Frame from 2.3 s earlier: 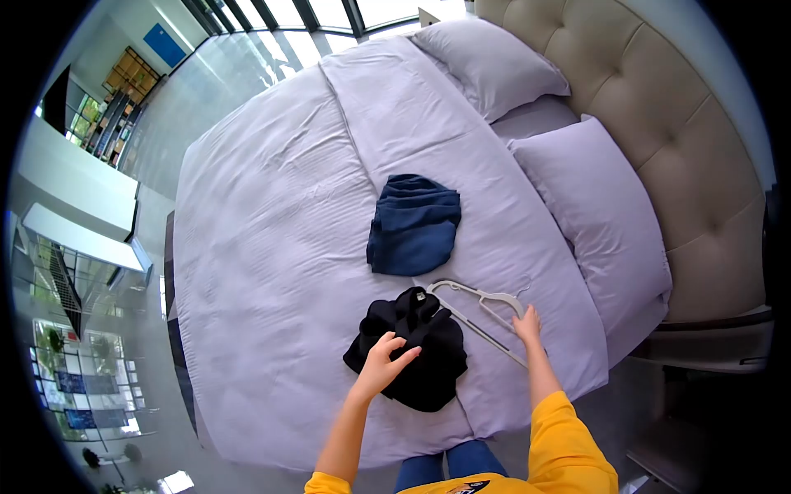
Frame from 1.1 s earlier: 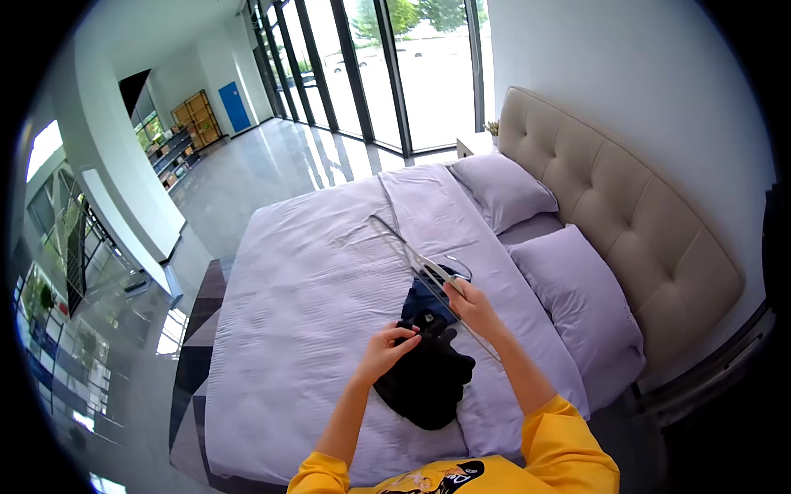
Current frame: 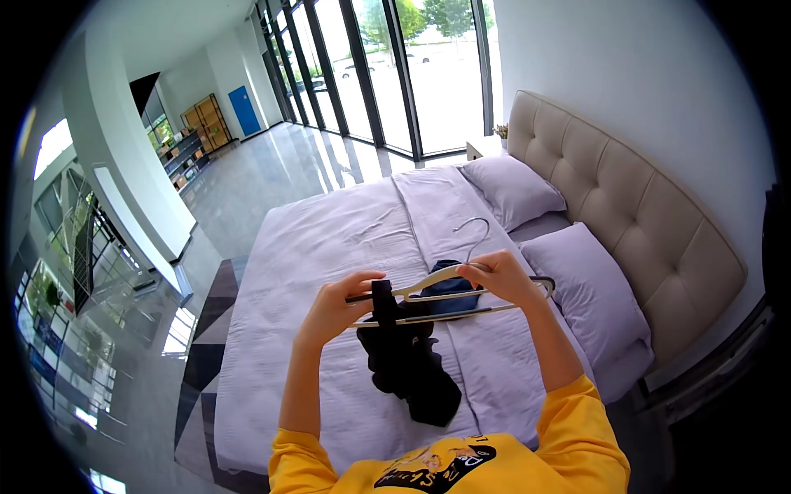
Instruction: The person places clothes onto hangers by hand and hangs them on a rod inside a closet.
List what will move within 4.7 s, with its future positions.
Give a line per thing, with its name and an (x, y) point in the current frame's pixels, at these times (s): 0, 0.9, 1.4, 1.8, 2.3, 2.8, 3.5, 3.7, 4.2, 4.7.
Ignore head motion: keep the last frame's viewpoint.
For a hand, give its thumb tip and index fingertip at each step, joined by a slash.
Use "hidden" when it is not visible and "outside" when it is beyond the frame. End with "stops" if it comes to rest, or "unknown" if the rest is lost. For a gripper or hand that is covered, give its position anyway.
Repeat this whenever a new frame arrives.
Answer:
black strappy top: (408, 364) (394, 356) (393, 361) (388, 367) (407, 351) (414, 348) (428, 346) (428, 343) (418, 347) (459, 360)
white hanger with metal hook: (445, 275) (427, 205) (433, 215) (411, 229) (339, 263) (350, 278) (397, 262) (397, 256) (388, 251) (442, 250)
left hand: (374, 299)/(378, 275) (332, 274)/(337, 263) (336, 280)/(341, 270) (309, 293)/(313, 285) (279, 318)/(280, 311) (285, 331)/(286, 323) (329, 320)/(329, 310) (327, 313)/(328, 304) (309, 296)/(311, 286) (328, 311)/(330, 288)
right hand: (456, 268)/(478, 287) (435, 377)/(442, 367) (416, 362)/(428, 355) (450, 346)/(454, 343) (474, 265)/(471, 263) (481, 249)/(482, 235) (471, 234)/(473, 219) (476, 225)/(480, 217) (481, 265)/(500, 256) (533, 264)/(553, 262)

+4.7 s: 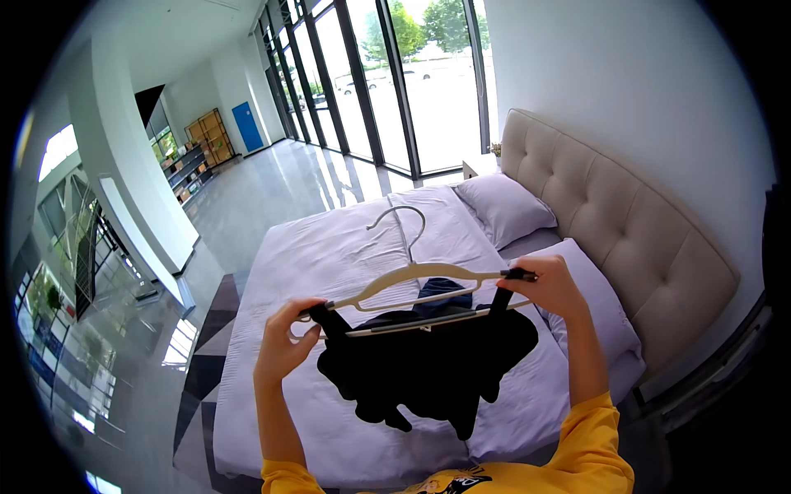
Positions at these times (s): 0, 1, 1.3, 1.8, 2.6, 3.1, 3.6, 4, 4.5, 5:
left hand: (319, 322)/(320, 303) outside unknown

